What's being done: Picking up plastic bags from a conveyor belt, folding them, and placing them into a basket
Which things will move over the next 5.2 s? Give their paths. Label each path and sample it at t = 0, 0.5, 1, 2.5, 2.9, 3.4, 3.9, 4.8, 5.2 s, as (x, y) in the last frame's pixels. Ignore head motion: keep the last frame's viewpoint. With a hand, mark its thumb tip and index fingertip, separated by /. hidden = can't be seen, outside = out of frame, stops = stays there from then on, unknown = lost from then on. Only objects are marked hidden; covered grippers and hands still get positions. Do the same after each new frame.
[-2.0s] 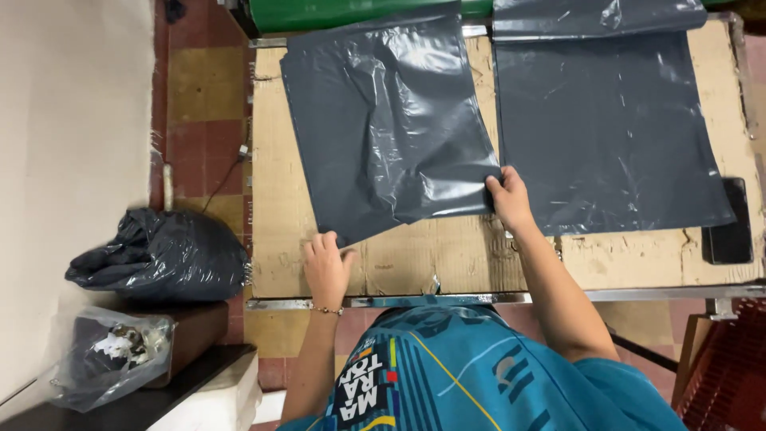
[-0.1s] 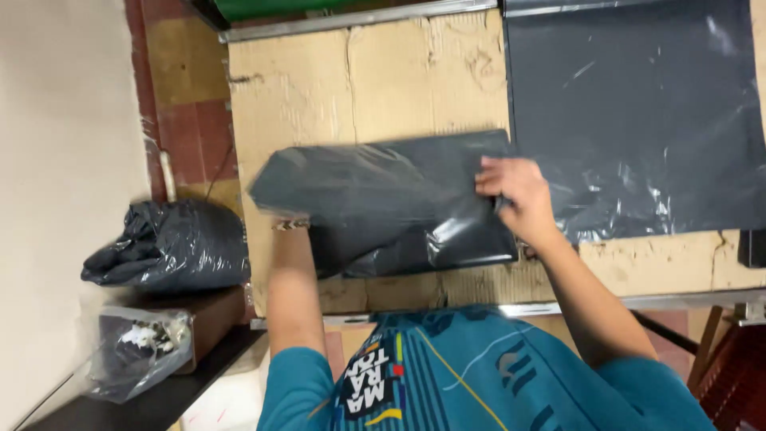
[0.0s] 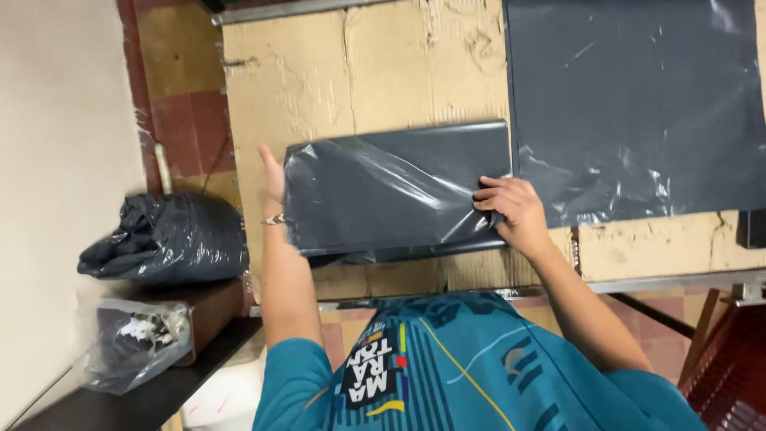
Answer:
dark gray plastic bag bundle: (395, 192) (401, 219) (403, 211) (372, 219) stops
dark gray plastic bag bundle: (634, 108) (634, 108) (634, 108) (649, 91) (715, 81) (762, 292) (622, 139) (548, 145) (602, 187)
left hand: (281, 172)/(306, 157) (408, 204)/(391, 172) (350, 280)/(346, 273) (578, 200)/(576, 189) (631, 182)/(622, 185) outside (476, 84)/(496, 75) (563, 130)/(544, 118) (459, 121)/(479, 131)
right hand: (493, 213)/(476, 209) (387, 222)/(391, 175) (381, 277)/(380, 233) (695, 138)/outside (635, 236)/(623, 211) outside outside (641, 34)/outside (719, 174)/(715, 164)

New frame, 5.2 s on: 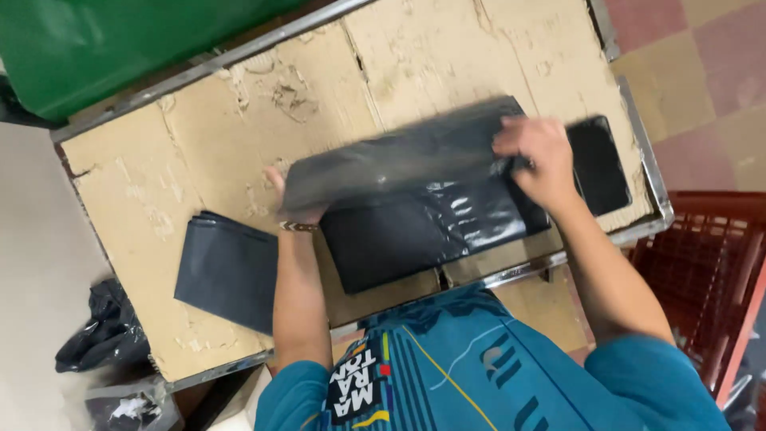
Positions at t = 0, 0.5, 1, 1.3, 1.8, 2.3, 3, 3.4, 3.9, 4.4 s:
dark gray plastic bag bundle: (230, 271) (230, 271) (230, 271) (230, 271) (230, 271) (230, 271) (234, 289) (237, 300) (593, 382) outside
dark gray plastic bag bundle: (419, 192) (423, 203) (433, 200) (459, 215) (495, 200) (504, 228) (249, 264) (246, 293) (627, 365) outside
left hand: (274, 165)/(316, 161) (342, 200)/(307, 186) (386, 291)/(368, 279) (452, 279)/(442, 276) (437, 177)/(418, 181) (452, 227)/(443, 217) (203, 258)/(179, 255) (232, 255)/(216, 239) (622, 379)/(644, 321) (726, 399)/(738, 385)
right hand: (506, 157)/(491, 151) (528, 228)/(509, 221) (463, 256)/(454, 235) (439, 294)/(431, 270) (522, 238)/(499, 236) (516, 239)/(517, 241) (291, 279)/(295, 261) (279, 296)/(303, 248) (626, 384)/(642, 372) outside

